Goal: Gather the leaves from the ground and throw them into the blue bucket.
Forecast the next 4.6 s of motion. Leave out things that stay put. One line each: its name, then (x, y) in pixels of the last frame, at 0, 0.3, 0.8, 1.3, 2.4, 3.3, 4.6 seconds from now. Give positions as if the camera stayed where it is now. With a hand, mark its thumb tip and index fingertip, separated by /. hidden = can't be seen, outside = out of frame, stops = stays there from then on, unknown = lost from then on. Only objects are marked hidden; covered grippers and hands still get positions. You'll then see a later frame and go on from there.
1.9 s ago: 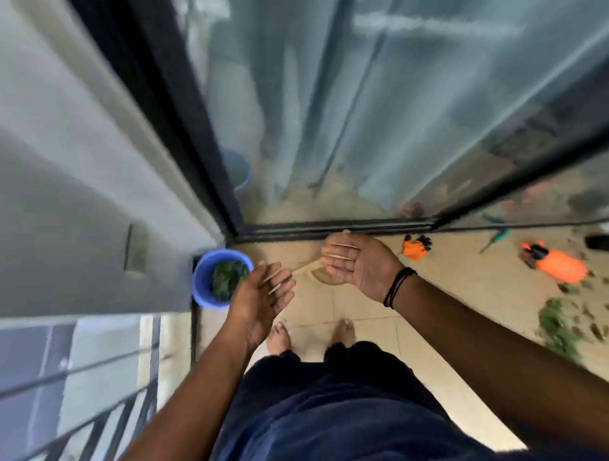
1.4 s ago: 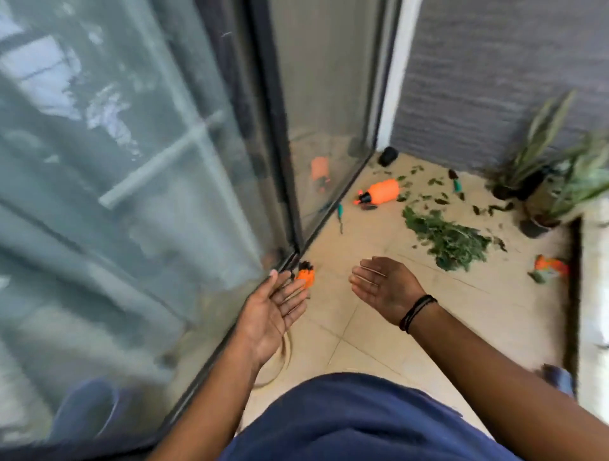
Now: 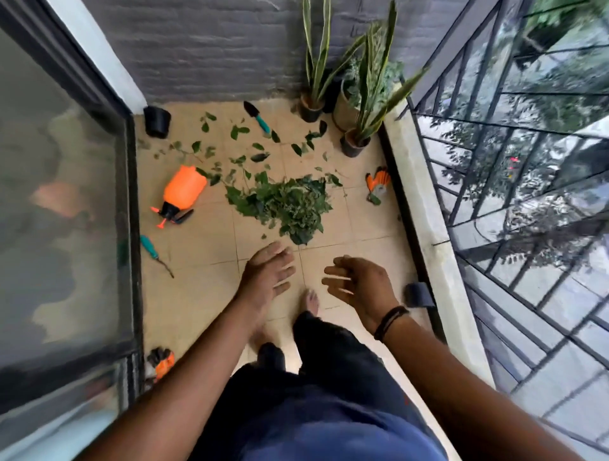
bunch of green leaves: hidden hidden hidden (300, 215) (300, 176) (287, 183) (278, 182)
left hand: (291, 259)/(286, 248) (296, 253)/(281, 254) (290, 255)/(261, 238) (292, 254)/(270, 227) (283, 250)/(272, 227) (242, 158)/(254, 165) (285, 194)/(279, 187)
right hand: (345, 267)/(333, 267) (311, 263)/(306, 268) (299, 260)/(312, 246) (294, 220)/(296, 217) (305, 175)/(306, 170) (290, 180)/(291, 175) (277, 185)/(279, 183)

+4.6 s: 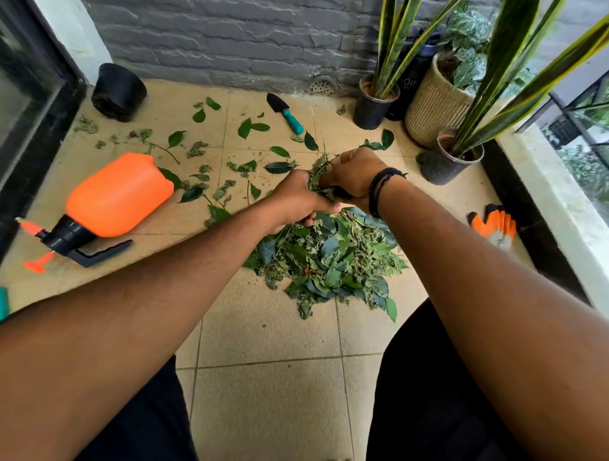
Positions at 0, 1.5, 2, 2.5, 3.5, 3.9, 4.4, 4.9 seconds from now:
bunch of green leaves: (324, 179) (289, 223) (283, 216) (321, 163) (453, 53) hidden hidden hidden
left hand: (337, 210)/(322, 196) (283, 209)/(290, 212) (273, 202)/(287, 197) (301, 164)/(322, 165) outside/(400, 74) unknown
right hand: (318, 184)/(327, 176) (307, 234)/(319, 227) (341, 204)/(342, 200) (317, 158)/(329, 159) (477, 50)/outside unknown

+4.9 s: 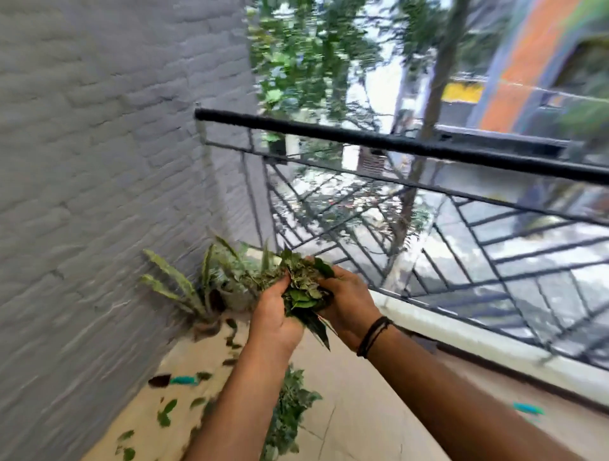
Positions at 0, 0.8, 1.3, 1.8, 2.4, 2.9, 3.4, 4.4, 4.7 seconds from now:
bunch of green leaves: (301, 288) outside outside hidden hidden outside hidden hidden hidden
left hand: (302, 274)/(324, 271) outside outside unknown
right hand: (326, 289)/(312, 269) outside unknown

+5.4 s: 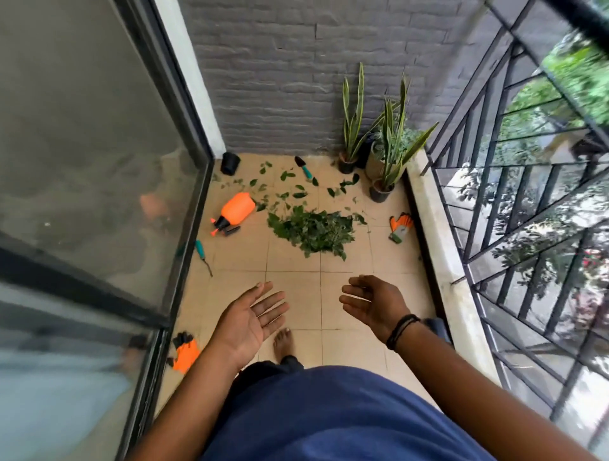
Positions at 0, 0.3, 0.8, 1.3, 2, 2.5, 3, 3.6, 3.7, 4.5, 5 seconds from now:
bunch of green leaves: hidden hidden hidden hidden hidden hidden hidden (336, 222) (340, 218) (331, 222) (320, 227)
left hand: (262, 283)/(274, 281) (255, 213)/(266, 214) (303, 155)/(314, 158) (321, 224)/(325, 225) (331, 259)/(301, 249) (332, 256)/(317, 252) (321, 246)/(320, 237) (317, 226)/(314, 219) (317, 222)/(316, 217) (330, 217)/(332, 218) (317, 218)/(321, 220)
right hand: (360, 275)/(348, 279) (366, 199)/(355, 202) (389, 203)/(380, 207) (349, 223)/(345, 224) (338, 264)/(344, 253) (336, 245)/(337, 238) (342, 236)/(343, 230) (340, 223)/(339, 219) (340, 219)/(341, 216) (328, 223)/(328, 223) (335, 218)/(336, 209)

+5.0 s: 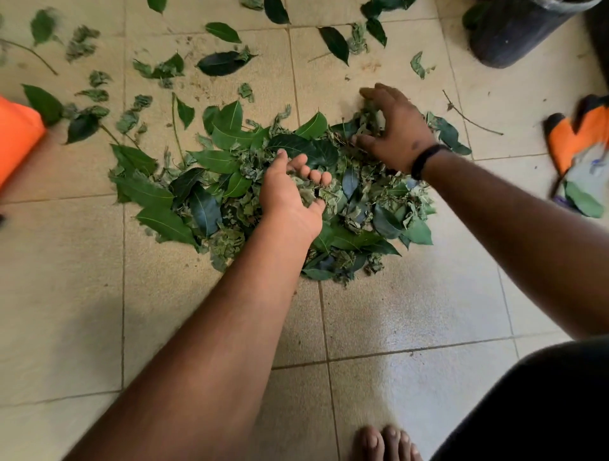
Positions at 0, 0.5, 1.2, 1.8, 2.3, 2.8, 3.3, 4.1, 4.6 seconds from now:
bunch of green leaves: (309, 190) (315, 198) (350, 184) (326, 174) (358, 186) outside hidden hidden hidden
left hand: (290, 154)/(309, 162) (306, 168)/(321, 173) (353, 156)/(349, 152) (314, 152)/(320, 141) (339, 167)/(345, 159) outside unknown
right hand: (358, 140)/(360, 103) (368, 117)/(376, 109) (378, 155)/(378, 158) (382, 216)/(384, 193) (377, 184)/(371, 164) outside unknown

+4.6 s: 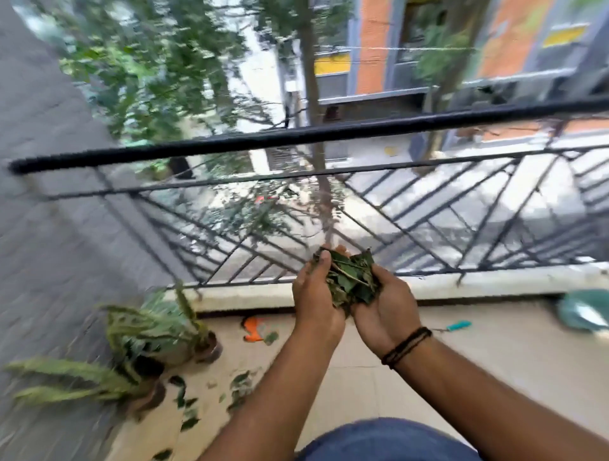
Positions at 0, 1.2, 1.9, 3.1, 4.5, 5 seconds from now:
bunch of green leaves: (349, 278) outside outside outside hidden hidden
left hand: (346, 258)/(352, 256) outside outside outside unknown
right hand: (385, 271)/(361, 263) outside outside outside outside (588, 416)/(596, 435)

